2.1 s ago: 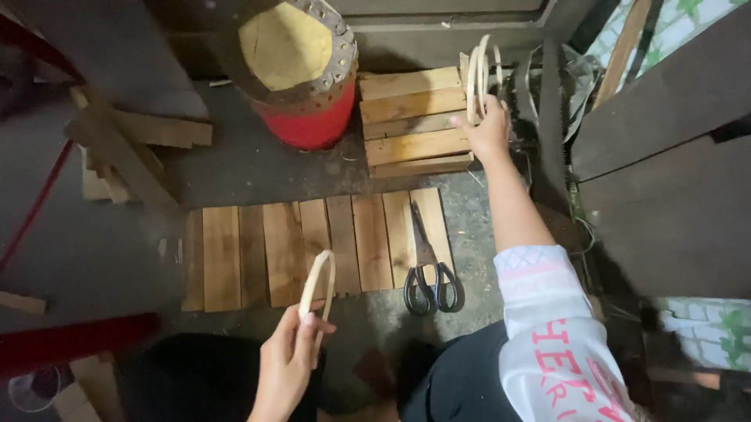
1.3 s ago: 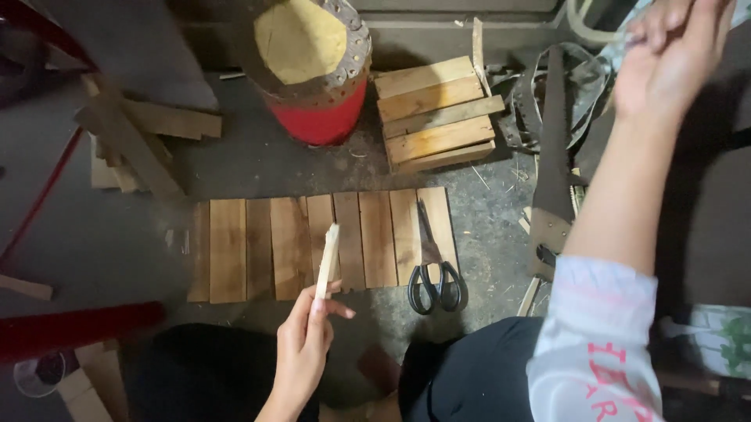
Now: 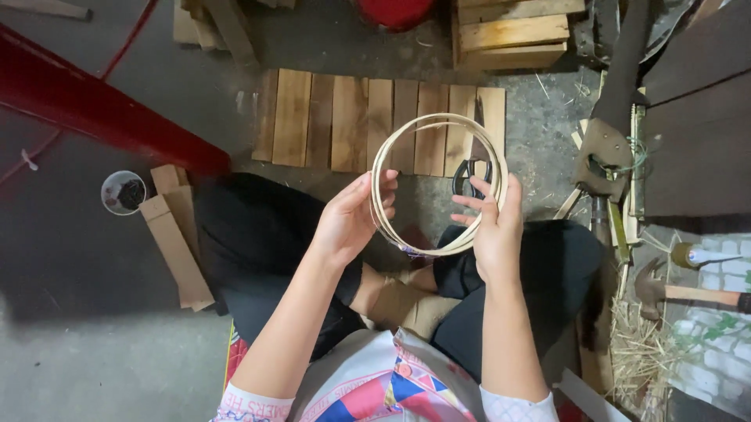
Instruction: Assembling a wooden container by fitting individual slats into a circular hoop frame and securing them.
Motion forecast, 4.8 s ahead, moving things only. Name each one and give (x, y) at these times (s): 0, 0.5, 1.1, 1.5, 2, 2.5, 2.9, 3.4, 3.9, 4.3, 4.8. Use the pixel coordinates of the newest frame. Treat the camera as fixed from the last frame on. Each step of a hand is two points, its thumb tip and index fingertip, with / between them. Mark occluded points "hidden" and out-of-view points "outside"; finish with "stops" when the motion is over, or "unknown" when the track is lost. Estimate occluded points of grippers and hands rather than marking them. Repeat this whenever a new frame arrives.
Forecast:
bamboo hoop: (434, 188) (430, 189) (441, 194) (432, 195) (434, 200) (433, 201) (435, 202) (434, 205) (374, 179) (359, 178) (362, 177)
bamboo hoop: (440, 183) (439, 189) (445, 193) (436, 193) (435, 200) (436, 201) (438, 201) (441, 203) (525, 56) (572, 7) (446, 217)
bamboo hoop: (440, 185) (437, 189) (444, 194) (434, 194) (434, 201) (435, 202) (436, 203) (439, 204) (517, 54) outside outside
left hand: (371, 176)/(393, 169) (369, 179)/(394, 167) (371, 192)/(398, 191) (370, 197)/(373, 174) (366, 184)/(375, 173) (358, 178)/(377, 197) (368, 181)/(372, 203) (373, 184)/(383, 200) (345, 179)/(363, 192) (327, 168)/(339, 183) (321, 165)/(329, 171)
right hand: (491, 200)/(502, 170) (484, 193)/(495, 164) (497, 193)/(499, 167) (503, 194)/(502, 174) (497, 193)/(490, 185) (501, 191)/(493, 183) (508, 190)/(495, 179) (499, 182)/(498, 189) (572, 76)/(567, 79) (591, 38)/(578, 38) (463, 202)/(488, 193)

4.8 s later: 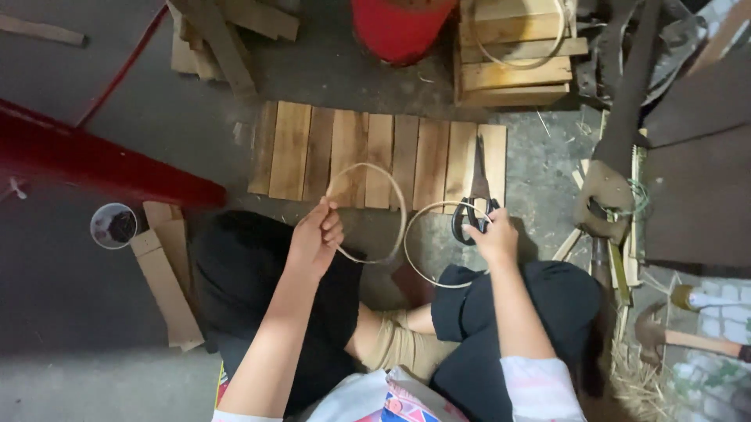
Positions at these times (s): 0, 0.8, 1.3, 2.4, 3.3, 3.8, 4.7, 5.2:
bamboo hoop: (366, 213) (384, 235) (425, 258) (413, 237) stops
bamboo hoop: (448, 244) (514, 208) (429, 152) (283, 94) (299, 114) (304, 110) (322, 114) (330, 115)
black-handled scissors: (479, 197) (562, 177) (551, 180) stops
dark wooden slat: (263, 148) (263, 148) (263, 148) (258, 149) (267, 138) (270, 135) (266, 123) (271, 126)
left hand: (323, 199)/(331, 207) (336, 207)/(344, 217) (404, 220)/(398, 227) (260, 131)/(255, 126) (266, 123)/(267, 137) (269, 119)/(268, 127) (280, 116)/(275, 120) (282, 118)/(278, 119)
right hand: (466, 230)/(491, 221) (554, 198)/(561, 194) (454, 135)/(453, 125) (287, 72)/(284, 70) (434, 113)/(433, 103) (465, 147)/(467, 138) (310, 156)/(312, 129) (322, 147)/(309, 128)

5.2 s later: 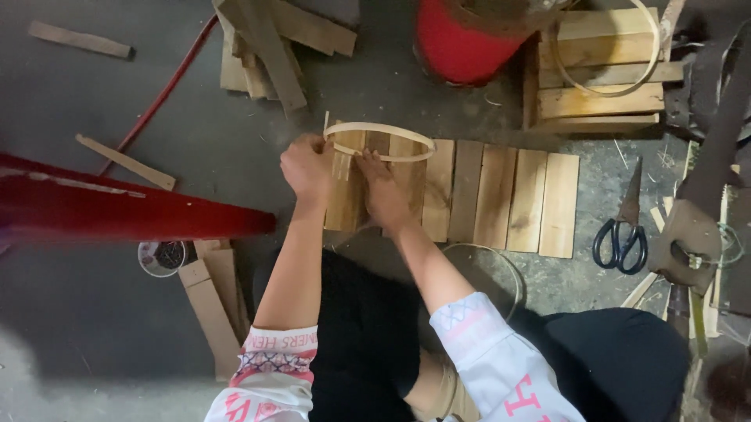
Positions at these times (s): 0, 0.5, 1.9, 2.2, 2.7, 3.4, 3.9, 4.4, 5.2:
bamboo hoop: (380, 142) (381, 137) (384, 133) (381, 120) (385, 147) (388, 143) (415, 140) (430, 138) (485, 141)
taped row of wooden slats: (437, 190) (437, 190) (439, 187) (436, 188) (436, 190) (435, 192) (443, 190) (449, 185) (470, 176)
dark wooden slat: (324, 164) (323, 162) (326, 156) (325, 159) (328, 160) (342, 163) (385, 152) (432, 145) (538, 144)
left hand: (328, 145)/(322, 145) (327, 145)/(321, 145) (331, 146)/(324, 146) (329, 147)/(322, 146) (329, 146)/(324, 146) (333, 145)/(326, 147) (363, 128)/(353, 127) (381, 113)/(381, 120) (479, 106)/(479, 119)
right hand: (370, 177)/(356, 156) (365, 176)/(355, 156) (369, 159)/(366, 158) (366, 162)/(365, 162) (365, 182)/(355, 156) (368, 184)/(352, 154) (393, 186)/(372, 155) (408, 183)/(393, 148) (415, 183)/(412, 165)

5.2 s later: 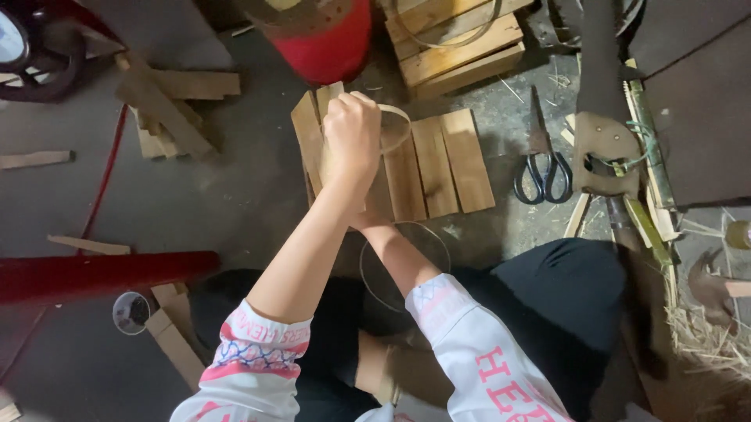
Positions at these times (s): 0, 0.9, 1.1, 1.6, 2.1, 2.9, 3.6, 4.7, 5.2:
bamboo hoop: (381, 128) hidden hidden hidden hidden hidden (335, 132) (360, 125) (373, 129)
taped row of wooden slats: (375, 164) (379, 144) (388, 142) (375, 143) (381, 146) (357, 146) (328, 169) (337, 170) (357, 156)
pale wooden slat: (467, 161) (467, 161) (467, 161) (457, 166) (462, 169) (430, 149) (343, 165) (376, 135) (425, 138)
pale wooden slat: (435, 168) hidden hidden hidden hidden hidden (361, 167) (364, 172) (384, 167)
left hand: (349, 101)/(355, 112) (403, 115)/(409, 114) (404, 111)/(411, 112) (406, 112)/(416, 114) (411, 115)/(417, 117) (389, 99)/(375, 106) (299, 108)/(302, 118) (326, 101)/(326, 110) (387, 103)/(386, 109)
right hand: (338, 186)/(337, 171) (390, 196)/(399, 178) (463, 169)/(459, 168) (469, 162)/(471, 169) (476, 151)/(476, 153) (436, 134)/(438, 135) (366, 134)/(364, 136) (375, 140)/(377, 137) (440, 143)/(437, 142)

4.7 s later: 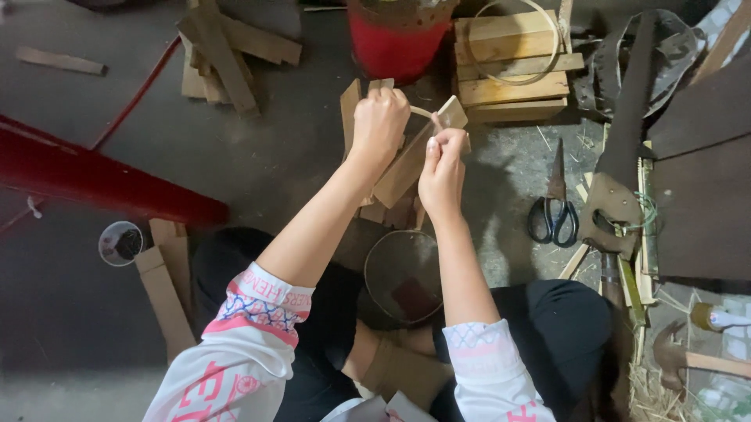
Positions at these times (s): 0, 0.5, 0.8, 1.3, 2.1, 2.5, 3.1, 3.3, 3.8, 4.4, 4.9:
bamboo hoop: (415, 127) (427, 134) (433, 138) (444, 145) (298, 126) (268, 189) (255, 164) (262, 159) (241, 164) (239, 184) (258, 217)
taped row of wooden slats: (385, 162) (407, 154) (425, 157) (411, 183) (364, 206) (362, 203) (362, 203) (362, 203) (362, 203) (362, 203) (369, 193)
pale wooden slat: (446, 135) (483, 151) (478, 173) (472, 197) (485, 213) (485, 213) (485, 213) (485, 213) (488, 201) stops
pale wooden slat: (405, 171) (417, 172) (424, 172) (433, 172) stops
left hand: (390, 97)/(388, 105) (450, 112)/(445, 118) (481, 145)/(479, 150) (429, 111)/(427, 111) (258, 152)/(250, 156) (257, 179)/(249, 181) (250, 184)/(242, 188) (251, 173)/(251, 176) (253, 168)/(243, 167) (248, 170)/(251, 173) (315, 205)/(299, 202)
right hand: (435, 141)/(437, 139) (491, 159)/(486, 158) (508, 182)/(499, 185) (508, 188)/(506, 191) (531, 212)/(545, 204) (534, 209)/(549, 202) (544, 209)/(556, 198) (474, 217)/(489, 213) (459, 232)/(480, 218) (386, 239)/(384, 225) (324, 237)/(326, 215)

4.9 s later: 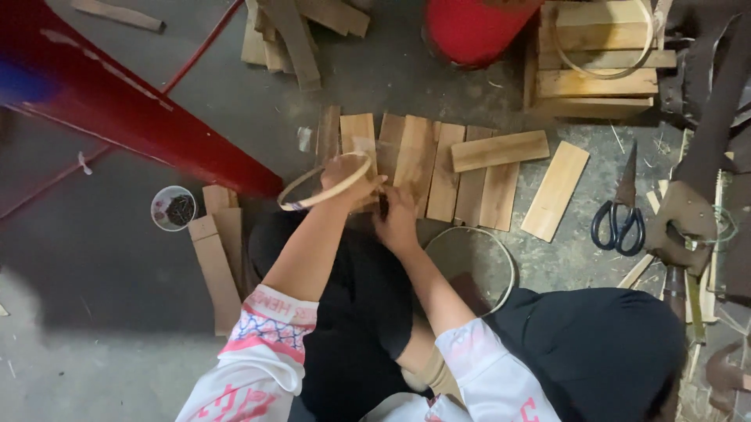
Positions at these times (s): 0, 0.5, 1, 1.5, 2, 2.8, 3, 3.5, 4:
pale wooden slat: (555, 191) (555, 191) (555, 191) (555, 191) (558, 178) (543, 176) (559, 179) stops
pale wooden slat: (500, 150) (500, 150) (500, 150) (500, 150) (501, 142) (478, 153) (493, 168) (519, 181) (516, 184)
left hand: (380, 176)/(360, 171) (366, 164)/(347, 160) (388, 210)/(362, 179) (421, 213)/(420, 187) (479, 156)/(479, 140) (483, 193)/(451, 171) (496, 211)/(465, 184) (560, 221)/(541, 198) (565, 222)/(546, 185)
right hand: (378, 211)/(381, 188) (382, 209)/(389, 189) (410, 215)/(416, 197) (505, 207)/(519, 190) (519, 211)/(559, 197) (510, 214)/(545, 196) (559, 195)/(577, 188) (589, 188)/(595, 192) (588, 192)/(596, 196)

